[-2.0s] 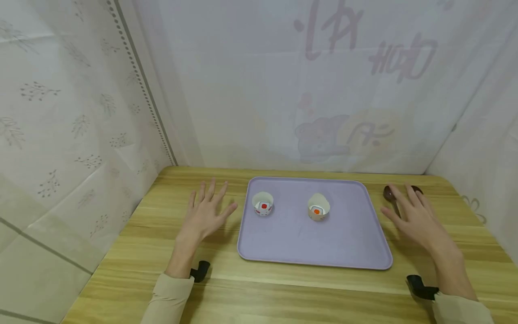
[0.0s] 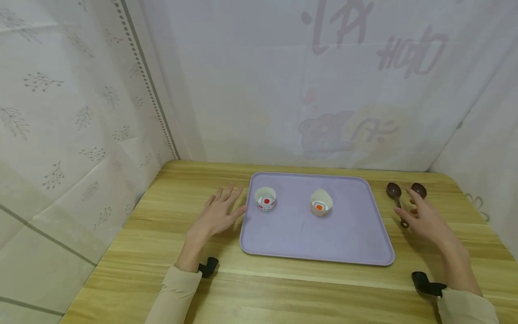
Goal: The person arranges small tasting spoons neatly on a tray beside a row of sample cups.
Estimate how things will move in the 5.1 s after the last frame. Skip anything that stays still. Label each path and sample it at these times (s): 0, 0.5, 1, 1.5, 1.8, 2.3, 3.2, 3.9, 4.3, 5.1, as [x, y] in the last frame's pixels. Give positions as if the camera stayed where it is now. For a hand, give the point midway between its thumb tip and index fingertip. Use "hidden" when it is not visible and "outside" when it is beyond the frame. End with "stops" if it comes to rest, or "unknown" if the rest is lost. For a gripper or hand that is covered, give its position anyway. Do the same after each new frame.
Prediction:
dark brown plastic spoon: [398, 202] [398, 202] [398, 202] [398, 202] [398, 202] [395, 203] [395, 204] [396, 197] [396, 194] [390, 186]
right hand: [397, 199] [399, 206] [400, 208] [398, 209] [397, 211] [395, 217] [396, 223] [395, 216] [393, 212] [384, 206]

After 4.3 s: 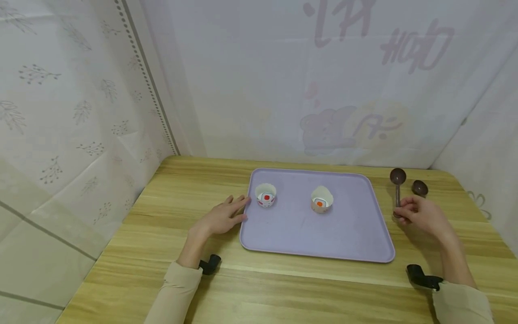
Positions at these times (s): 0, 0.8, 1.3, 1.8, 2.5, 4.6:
dark brown plastic spoon: [397, 192] [392, 183] [382, 180] [375, 179] [359, 176] [314, 172]
right hand: [394, 210] [385, 203] [377, 199] [369, 197] [354, 194] [309, 191]

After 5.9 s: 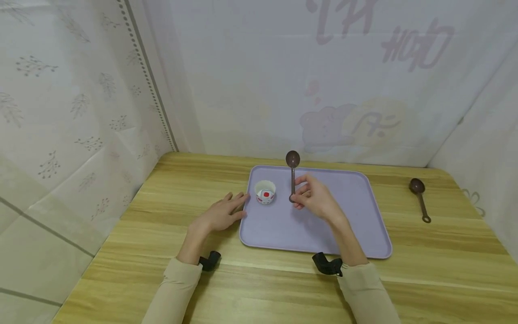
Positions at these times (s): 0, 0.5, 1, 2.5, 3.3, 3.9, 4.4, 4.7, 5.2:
dark brown plastic spoon: [293, 174] [288, 179] [287, 185] [289, 193] stops
right hand: [287, 192] [283, 197] [281, 202] [283, 209] stops

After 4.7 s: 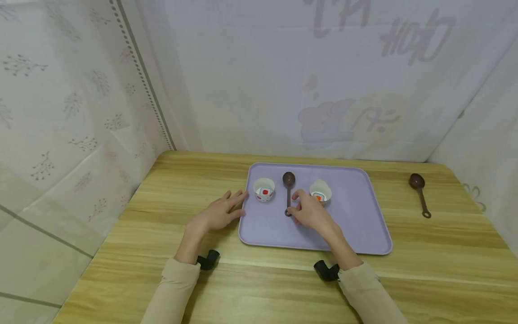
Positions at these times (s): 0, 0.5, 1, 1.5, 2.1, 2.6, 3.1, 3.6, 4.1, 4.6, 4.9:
right hand: [283, 206] [284, 207] [287, 207] [290, 204] [300, 200] [311, 195] [323, 192] [335, 186] [349, 181] [361, 179] [373, 177]

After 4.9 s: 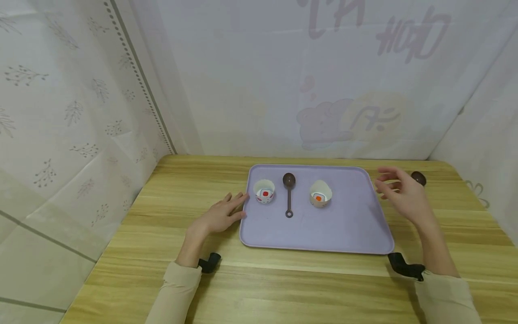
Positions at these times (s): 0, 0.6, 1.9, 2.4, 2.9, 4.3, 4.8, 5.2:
right hand: [373, 176] [392, 177] [424, 185] [429, 191] [431, 196] unknown

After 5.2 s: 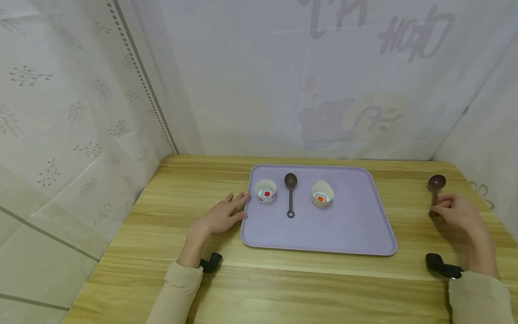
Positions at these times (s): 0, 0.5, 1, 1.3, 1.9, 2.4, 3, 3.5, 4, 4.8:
dark brown plastic spoon: hidden [436, 189] [428, 182] [424, 179] [420, 176] [408, 173] [395, 171] [381, 173] [371, 176] [358, 181]

